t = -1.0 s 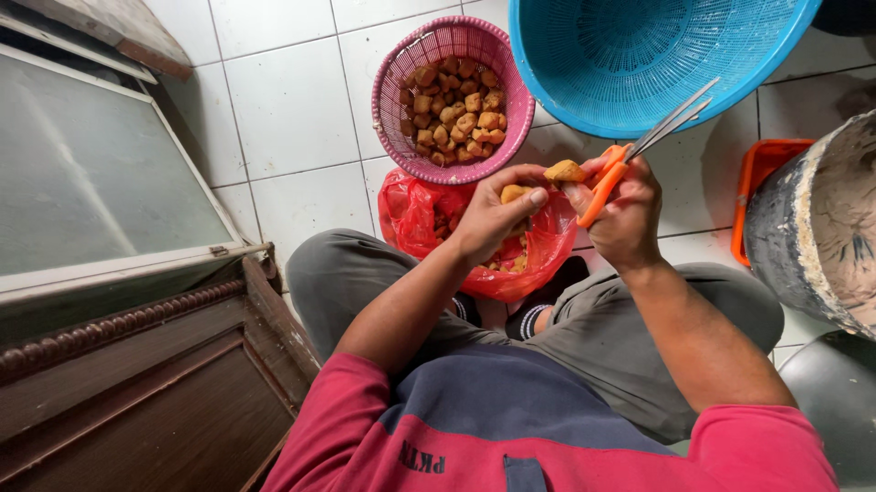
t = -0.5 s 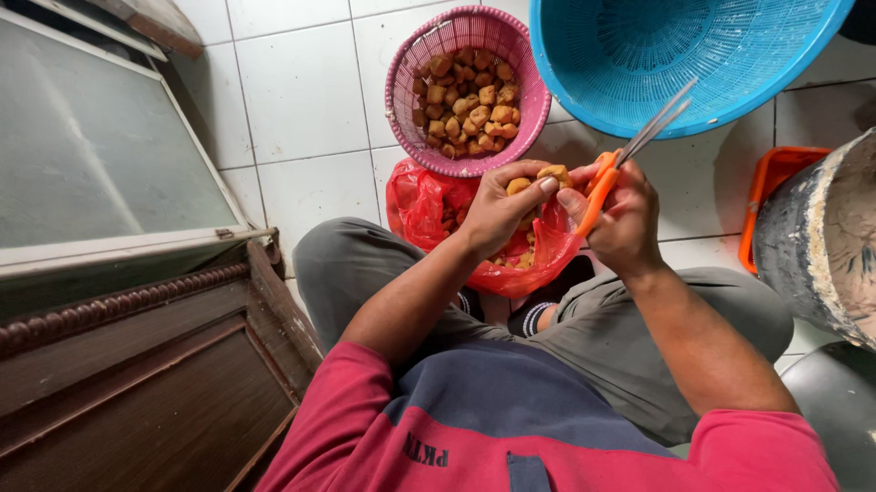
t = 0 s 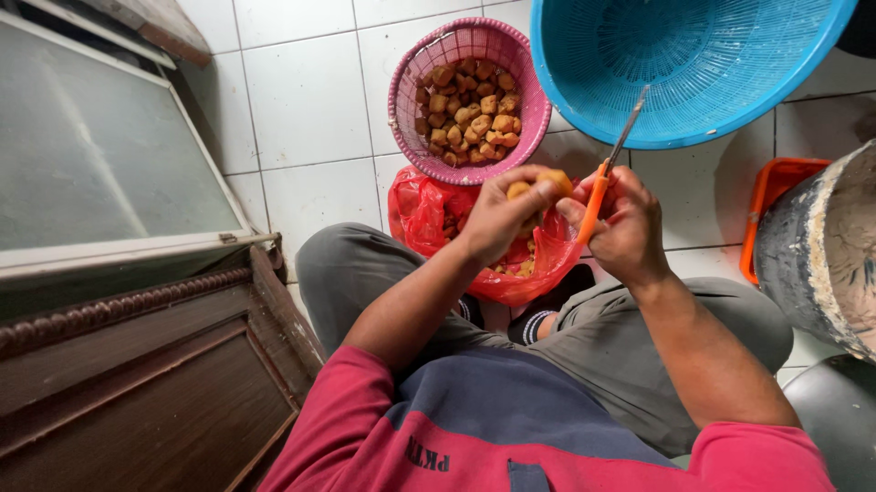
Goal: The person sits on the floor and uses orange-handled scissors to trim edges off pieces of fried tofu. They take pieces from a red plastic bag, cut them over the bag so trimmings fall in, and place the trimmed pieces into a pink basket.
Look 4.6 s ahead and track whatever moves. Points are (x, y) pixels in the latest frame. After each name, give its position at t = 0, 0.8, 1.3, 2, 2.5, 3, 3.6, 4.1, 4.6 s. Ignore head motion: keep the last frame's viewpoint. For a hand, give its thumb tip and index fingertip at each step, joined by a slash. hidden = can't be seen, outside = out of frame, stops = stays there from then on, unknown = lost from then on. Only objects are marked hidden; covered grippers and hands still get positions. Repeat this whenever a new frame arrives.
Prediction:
left hand: (547, 184)/(557, 178) (471, 129)/(489, 128) (521, 172)/(528, 170) (485, 124)/(526, 130) (538, 182)/(556, 159) (472, 127)/(486, 117) (475, 131)/(490, 112) (492, 149)/(502, 130) (481, 129)/(506, 154)
right hand: (566, 207)/(586, 192) (568, 263)/(543, 269) (571, 249)/(548, 256) (558, 216)/(571, 199) (566, 194)/(585, 182) (552, 246)/(539, 244) (554, 253)/(539, 262) (546, 249)/(544, 259) (544, 225)/(559, 207)

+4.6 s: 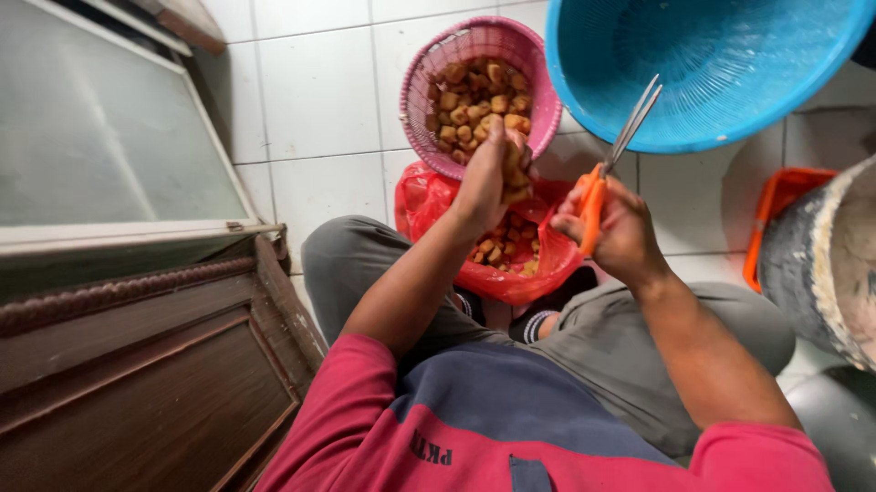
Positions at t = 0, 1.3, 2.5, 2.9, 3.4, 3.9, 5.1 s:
left hand: (492, 126)/(516, 153) (491, 130)/(507, 107) (462, 97)/(473, 85) (535, 157)/(568, 158) (566, 192)/(579, 168) (503, 135)/(515, 117) (508, 146)/(518, 117)
right hand: (552, 224)/(568, 207) (574, 262)/(555, 270) (570, 229)/(568, 232) (559, 211)/(581, 195) (587, 195)/(609, 183) (584, 233)/(562, 227) (573, 256)/(551, 262)

